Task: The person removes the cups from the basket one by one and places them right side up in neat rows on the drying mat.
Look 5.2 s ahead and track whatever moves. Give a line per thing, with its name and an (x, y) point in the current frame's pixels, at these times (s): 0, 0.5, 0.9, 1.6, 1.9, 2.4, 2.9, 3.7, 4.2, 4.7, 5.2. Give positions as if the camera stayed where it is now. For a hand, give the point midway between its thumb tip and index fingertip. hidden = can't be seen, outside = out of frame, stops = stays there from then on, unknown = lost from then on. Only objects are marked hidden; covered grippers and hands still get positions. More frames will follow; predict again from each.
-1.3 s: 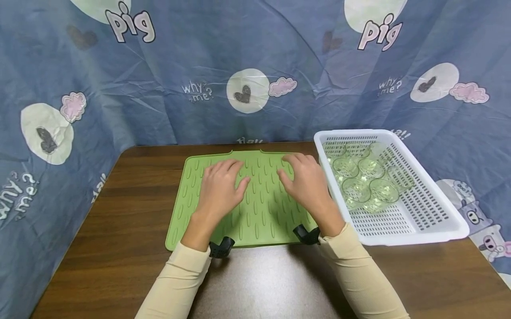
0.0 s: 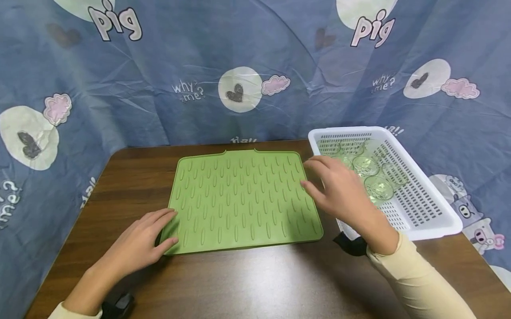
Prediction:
left hand: (171, 224) (163, 235) (161, 238) (163, 239) stops
right hand: (295, 173) (343, 168) (384, 170) (393, 171) (391, 170) (387, 165) (375, 160) (372, 164) (374, 164) (376, 172) (377, 165)

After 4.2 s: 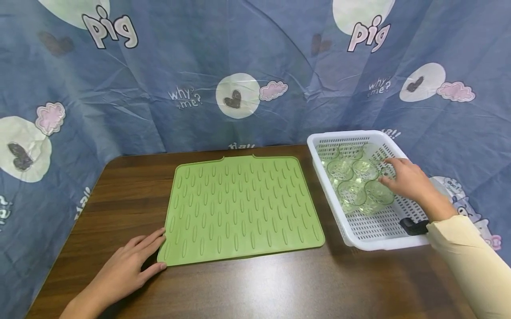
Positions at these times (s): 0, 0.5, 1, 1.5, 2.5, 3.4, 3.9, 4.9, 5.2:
clear green glass cup: (390, 179) (390, 180) (389, 178) (384, 179) (383, 182) (391, 174) (406, 149) (367, 143) (353, 138)
right hand: (373, 168) (376, 176) (377, 169) (370, 171) (369, 176) (380, 166) (404, 140) (354, 134) (339, 129)

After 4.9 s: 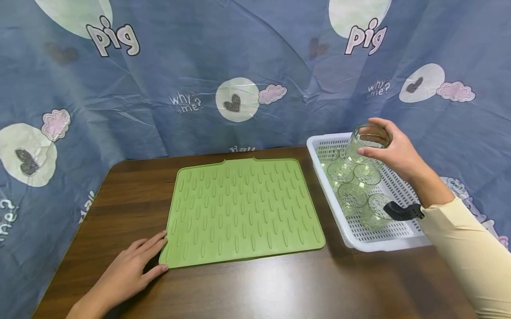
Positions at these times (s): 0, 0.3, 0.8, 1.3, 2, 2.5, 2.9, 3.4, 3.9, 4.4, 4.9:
clear green glass cup: (365, 144) (351, 139) (319, 136) (289, 138) (245, 148) (231, 156) (210, 164) (201, 170) (194, 174) stops
right hand: (352, 135) (337, 130) (305, 128) (273, 133) (234, 141) (220, 149) (201, 157) (191, 163) (184, 167) (180, 168) (180, 168)

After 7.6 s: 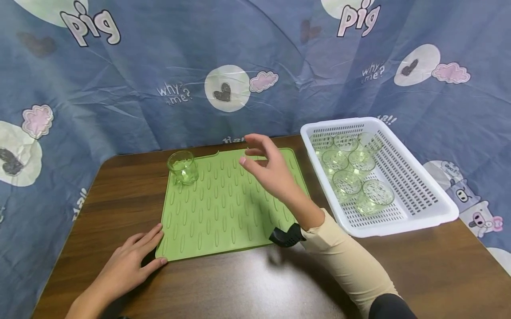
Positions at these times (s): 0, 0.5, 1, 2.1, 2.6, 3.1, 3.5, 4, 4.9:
clear green glass cup: (374, 197) (374, 197) (374, 197) (374, 197) (374, 197) (373, 196) (375, 195) (385, 180) (402, 166)
right hand: (236, 148) (290, 188) (346, 182) (364, 188) (361, 192) (361, 192) (361, 191) (375, 176) (393, 159)

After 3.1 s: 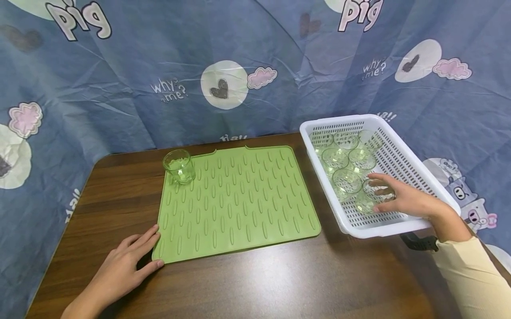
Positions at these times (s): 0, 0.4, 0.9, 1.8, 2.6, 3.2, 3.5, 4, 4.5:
clear green glass cup: (374, 196) (376, 195) (387, 179) (405, 166) (413, 164) (415, 133) (404, 132) (360, 118) (303, 121)
right hand: (361, 192) (361, 190) (375, 175) (395, 158) (397, 156) (397, 126) (387, 125) (343, 111) (286, 114)

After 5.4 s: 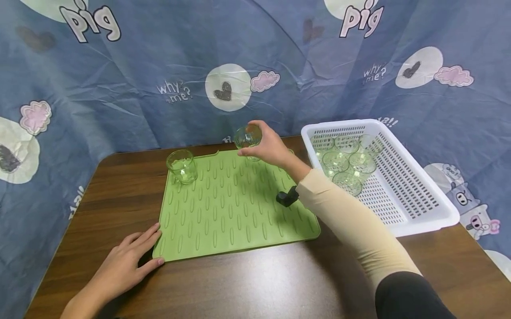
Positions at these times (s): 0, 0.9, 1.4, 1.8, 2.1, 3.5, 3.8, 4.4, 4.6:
clear green glass cup: (248, 142) (228, 154) (222, 159) (221, 162) stops
right hand: (236, 137) (216, 147) (211, 153) (209, 155) (209, 156) (208, 156) (208, 156) (214, 147) (220, 140)

